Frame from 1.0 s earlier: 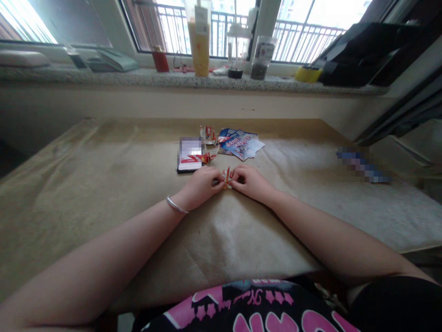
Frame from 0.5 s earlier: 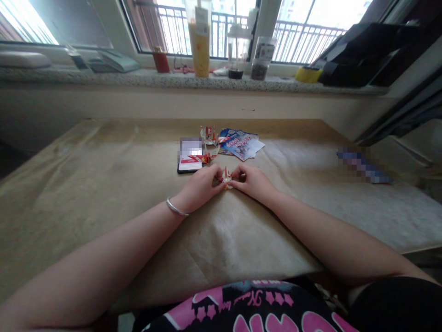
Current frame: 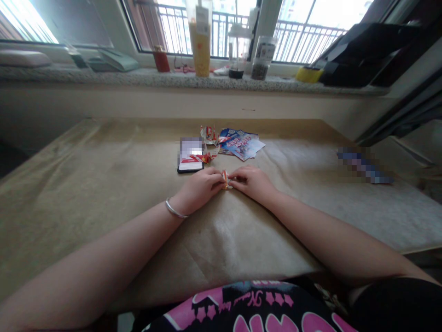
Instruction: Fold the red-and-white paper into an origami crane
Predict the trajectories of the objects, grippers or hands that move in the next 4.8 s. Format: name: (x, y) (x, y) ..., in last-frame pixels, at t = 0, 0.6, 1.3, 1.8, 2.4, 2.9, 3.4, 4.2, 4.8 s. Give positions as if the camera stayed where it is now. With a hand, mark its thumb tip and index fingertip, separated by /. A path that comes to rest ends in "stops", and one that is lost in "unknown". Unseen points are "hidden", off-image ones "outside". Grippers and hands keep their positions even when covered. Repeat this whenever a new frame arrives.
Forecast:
left hand: (226, 185)/(226, 185) (224, 185)/(226, 184) (220, 188)/(226, 188) (217, 192)/(230, 188) (218, 194)/(229, 190) (212, 189)/(227, 189) (218, 189)/(225, 188) (222, 188)/(218, 190) (221, 185)/(222, 185)
right hand: (229, 183)/(228, 180) (229, 183)/(224, 178) (228, 183)/(226, 180) (236, 187)/(229, 189) (237, 190)/(231, 192) (236, 190)/(232, 191) (238, 185)/(232, 186) (234, 189)/(233, 189) (233, 186)/(232, 183)

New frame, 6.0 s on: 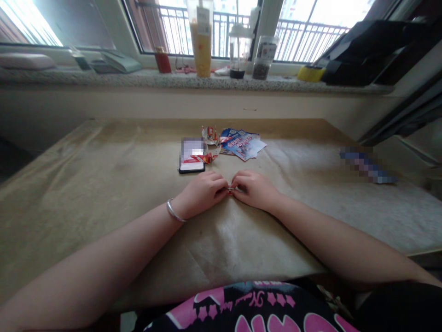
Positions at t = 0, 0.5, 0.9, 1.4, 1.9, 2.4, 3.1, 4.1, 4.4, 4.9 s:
red-and-white folded paper: (230, 189) (230, 189) (230, 189) (226, 190) (223, 190) (226, 187) (228, 189) (223, 184) stops
left hand: (228, 191)/(224, 193) (228, 190)/(223, 194) (228, 191)/(223, 193) (220, 186)/(222, 187) (221, 185)/(225, 188) (225, 187)/(229, 187) (224, 192)/(229, 191) (227, 185)/(225, 184) (226, 182)/(225, 181) (225, 176)/(224, 182)

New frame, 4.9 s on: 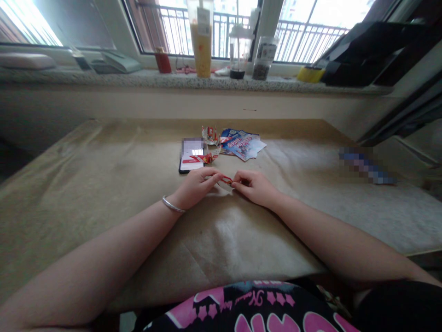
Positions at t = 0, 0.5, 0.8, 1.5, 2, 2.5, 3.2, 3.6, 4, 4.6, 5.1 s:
left hand: (224, 176)/(224, 182) (231, 185)/(228, 183) (226, 181)/(222, 188) (227, 177)/(224, 182) (225, 176)/(223, 181) (223, 171)/(219, 177) (230, 189)/(227, 189) (228, 185)/(228, 186) (229, 184)/(229, 186) (226, 178)/(223, 182) (229, 186)/(228, 187)
right hand: (233, 186)/(235, 190) (232, 181)/(235, 186) (229, 182)/(233, 186) (231, 185)/(232, 188) (230, 188)/(235, 190) (229, 190)/(233, 192) (229, 185)/(235, 187) (228, 186)/(231, 185) (231, 186)/(232, 189) (231, 186)/(229, 181) (230, 185)/(231, 179)

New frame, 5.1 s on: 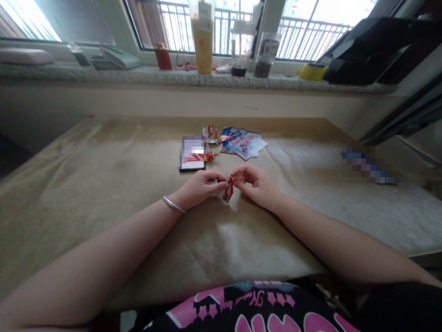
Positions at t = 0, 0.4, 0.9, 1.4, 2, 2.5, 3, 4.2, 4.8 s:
red-and-white folded paper: (229, 188) (228, 189) (229, 190) (229, 191) (230, 191) (228, 192) (227, 192) (225, 181) (225, 179)
left hand: (230, 185)/(228, 186) (229, 185)/(228, 188) (229, 188)/(228, 190) (231, 188)/(228, 190) (234, 193)/(228, 195) (234, 191)/(228, 196) (235, 191)/(226, 195) (231, 179)/(228, 182) (230, 179)/(226, 182)
right hand: (231, 183)/(232, 177) (231, 185)/(235, 182) (234, 188)/(233, 183) (236, 185)/(235, 185) (238, 187)/(236, 188) (239, 187)/(234, 189) (237, 187)/(235, 190) (233, 180)/(233, 182) (231, 182)/(233, 185)

